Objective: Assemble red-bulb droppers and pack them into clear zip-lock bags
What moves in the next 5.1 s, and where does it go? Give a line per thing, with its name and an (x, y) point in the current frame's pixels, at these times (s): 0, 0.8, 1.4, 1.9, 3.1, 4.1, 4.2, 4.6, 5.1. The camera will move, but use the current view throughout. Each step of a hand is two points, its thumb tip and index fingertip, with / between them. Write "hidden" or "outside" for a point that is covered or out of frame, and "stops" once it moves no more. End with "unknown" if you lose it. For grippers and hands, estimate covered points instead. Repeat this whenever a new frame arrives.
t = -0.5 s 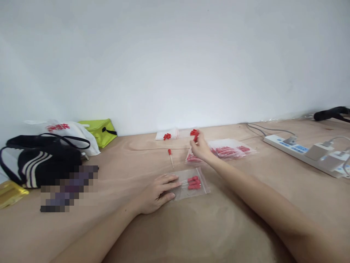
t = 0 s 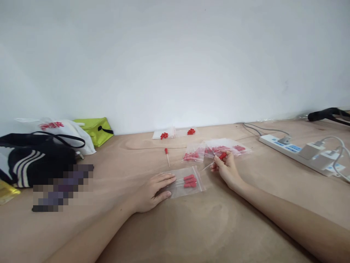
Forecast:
red-bulb dropper: (214, 162) (187, 177) hidden hidden hidden hidden hidden hidden hidden
red-bulb dropper: (167, 156) (167, 156) (167, 156) (174, 145) (209, 163) (184, 176) hidden hidden hidden
clear zip-lock bag of droppers: (182, 182) (183, 181) (183, 183) (183, 183) (183, 183) (182, 182) (183, 181) (183, 185) (169, 180)
left hand: (169, 193)/(176, 179) (169, 192)/(175, 175) (169, 194)/(178, 182) (168, 195)/(178, 183) (169, 193)/(177, 179) (168, 193)/(177, 178) (168, 193)/(177, 179) (166, 196)/(178, 188) (161, 175)/(165, 169)
right hand: (214, 155)/(221, 153) (192, 172)/(196, 171) (178, 153)/(177, 153) (174, 146)/(171, 142) (210, 160)/(215, 159) (193, 169)/(191, 173) (194, 169)/(193, 169) (193, 176)/(188, 168) (181, 175)/(182, 177)

